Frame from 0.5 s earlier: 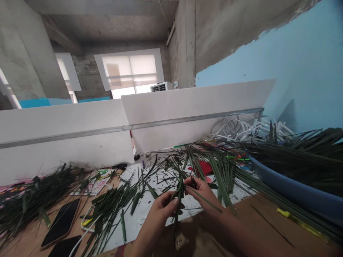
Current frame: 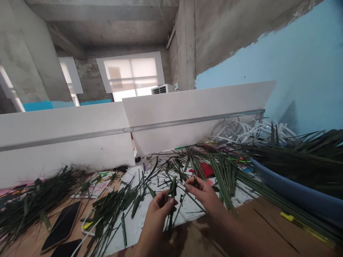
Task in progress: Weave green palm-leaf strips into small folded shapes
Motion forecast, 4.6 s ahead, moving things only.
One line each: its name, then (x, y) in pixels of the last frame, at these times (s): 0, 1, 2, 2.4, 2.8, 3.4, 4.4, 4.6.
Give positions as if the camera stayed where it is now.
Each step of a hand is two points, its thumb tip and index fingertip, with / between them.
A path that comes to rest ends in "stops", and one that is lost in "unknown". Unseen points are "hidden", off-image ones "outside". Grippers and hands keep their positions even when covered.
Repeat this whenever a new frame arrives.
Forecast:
woven green palm-leaf piece: (173, 191) (177, 192) (178, 189) (178, 191) (178, 194) (162, 191) (166, 196) (167, 198)
left hand: (176, 198)/(174, 193) (175, 195)/(177, 192) (176, 193)/(177, 193) (177, 201)/(178, 196) (185, 202)/(185, 205) (171, 193)/(167, 199) (175, 198)/(171, 200) (174, 198)/(171, 195)
right hand: (185, 184)/(186, 187) (180, 195)/(181, 195) (182, 191)/(182, 191) (181, 193)/(183, 194) (181, 194)/(183, 195) (180, 203)/(180, 200) (175, 214)/(178, 217) (176, 216)/(178, 217)

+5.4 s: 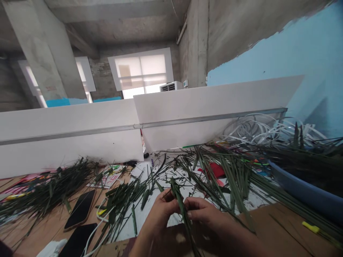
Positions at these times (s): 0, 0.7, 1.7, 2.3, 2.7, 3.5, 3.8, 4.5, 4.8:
woven green palm-leaf piece: (177, 193) (178, 188) (171, 192) (175, 193) (180, 191) (176, 200) (177, 201) (169, 197) (172, 197)
left hand: (186, 202)/(179, 198) (178, 197)/(174, 186) (181, 193)/(177, 189) (184, 195)/(181, 191) (182, 192)/(181, 189) (184, 203)/(182, 204) (185, 203)/(182, 204) (173, 192)/(170, 194) (175, 193)/(173, 195)
right hand: (186, 219)/(184, 213) (193, 195)/(195, 200) (188, 201)/(186, 199) (191, 197)/(193, 204) (193, 195)/(196, 199) (190, 199)/(191, 205) (190, 200)/(188, 203) (191, 200)/(185, 199) (189, 199)/(184, 200)

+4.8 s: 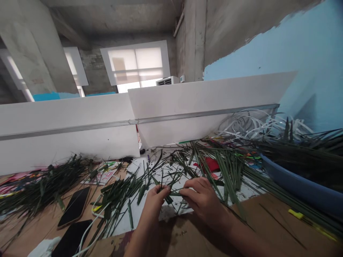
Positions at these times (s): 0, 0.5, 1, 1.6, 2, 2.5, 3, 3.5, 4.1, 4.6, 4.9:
woven green palm-leaf piece: (167, 191) (168, 190) (168, 192) (173, 191) (179, 191) (177, 194) (180, 195) (185, 189) (182, 188) stops
left hand: (170, 188)/(168, 190) (173, 186)/(170, 189) (174, 188)/(170, 192) (167, 187)/(160, 176) (178, 188)/(180, 202) (176, 201)/(176, 204) (176, 197)/(180, 198) (182, 195)/(186, 193) (180, 192)/(182, 190) (179, 194)/(183, 190) (179, 190)/(180, 191)
right hand: (185, 193)/(180, 194) (185, 192)/(182, 193) (187, 187)/(185, 184) (189, 180)/(192, 184) (185, 188)/(188, 193) (183, 199)/(179, 203) (185, 194)/(181, 196) (187, 185)/(188, 181) (187, 191)/(182, 186) (186, 191)/(179, 190) (187, 190)/(182, 192)

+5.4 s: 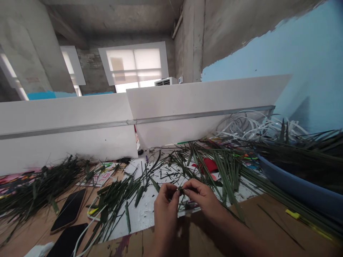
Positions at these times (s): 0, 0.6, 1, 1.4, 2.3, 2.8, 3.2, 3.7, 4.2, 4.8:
left hand: (179, 190)/(178, 191) (178, 192)/(179, 194) (180, 193)/(182, 193) (181, 193)/(182, 193) (180, 192)/(181, 195) (181, 191)/(181, 190) (184, 193)/(185, 191) (183, 195)/(184, 201) (182, 195)/(183, 201) (180, 190)/(181, 193)
right hand: (183, 189)/(182, 193) (183, 189)/(184, 196) (184, 189)/(184, 195) (185, 188)/(185, 195) (187, 192)/(183, 194) (188, 190)/(184, 193) (187, 186)/(187, 186) (190, 181)/(190, 182) (189, 177)/(188, 179) (187, 183)/(188, 185)

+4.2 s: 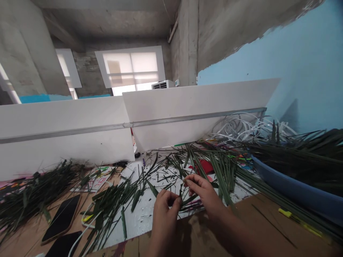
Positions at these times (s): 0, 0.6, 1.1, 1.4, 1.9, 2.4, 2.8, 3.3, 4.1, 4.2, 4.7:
woven green palm-leaf piece: (181, 194) (180, 195) (179, 193) (172, 186) (169, 185) (170, 187) (172, 188) (180, 192) (180, 193) (178, 194) (176, 199)
left hand: (178, 198)/(179, 204) (176, 194)/(177, 196) (177, 194)/(177, 195) (172, 190)/(169, 184) (170, 190)/(166, 182) (167, 193)/(166, 185) (165, 201)/(171, 192) (180, 220)/(181, 206) (175, 201)/(182, 197) (176, 196)/(182, 199) (178, 197)/(177, 201)
right hand: (185, 180)/(184, 182) (183, 186)/(184, 188) (186, 183)/(184, 184) (190, 184)/(186, 182) (179, 196)/(180, 200) (181, 196)/(179, 194) (189, 180)/(186, 181) (190, 174)/(190, 177) (185, 183)/(188, 184) (183, 187)/(185, 188) (177, 199)/(180, 198)

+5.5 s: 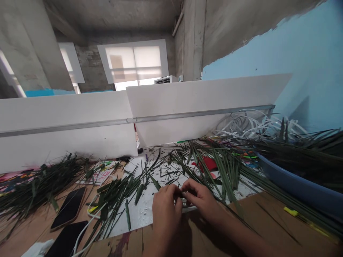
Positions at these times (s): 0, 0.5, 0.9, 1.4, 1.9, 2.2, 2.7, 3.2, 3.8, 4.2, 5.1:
left hand: (175, 198)/(180, 196) (177, 193)/(181, 192) (176, 191)/(178, 191) (176, 194)/(182, 193) (178, 192)/(181, 191) (177, 191)/(181, 191) (179, 192)/(182, 192) (178, 191)/(182, 191) (179, 191)/(181, 191) (181, 192)/(183, 189) (181, 192)/(181, 193)
right hand: (183, 193)/(183, 195) (185, 190)/(181, 190) (186, 190)/(184, 191) (188, 190)/(181, 191) (188, 191)/(183, 195) (187, 192)/(182, 192) (190, 192)/(180, 187) (188, 192)/(179, 188) (186, 195)/(180, 190) (188, 193)/(182, 188) (190, 191)/(186, 191)

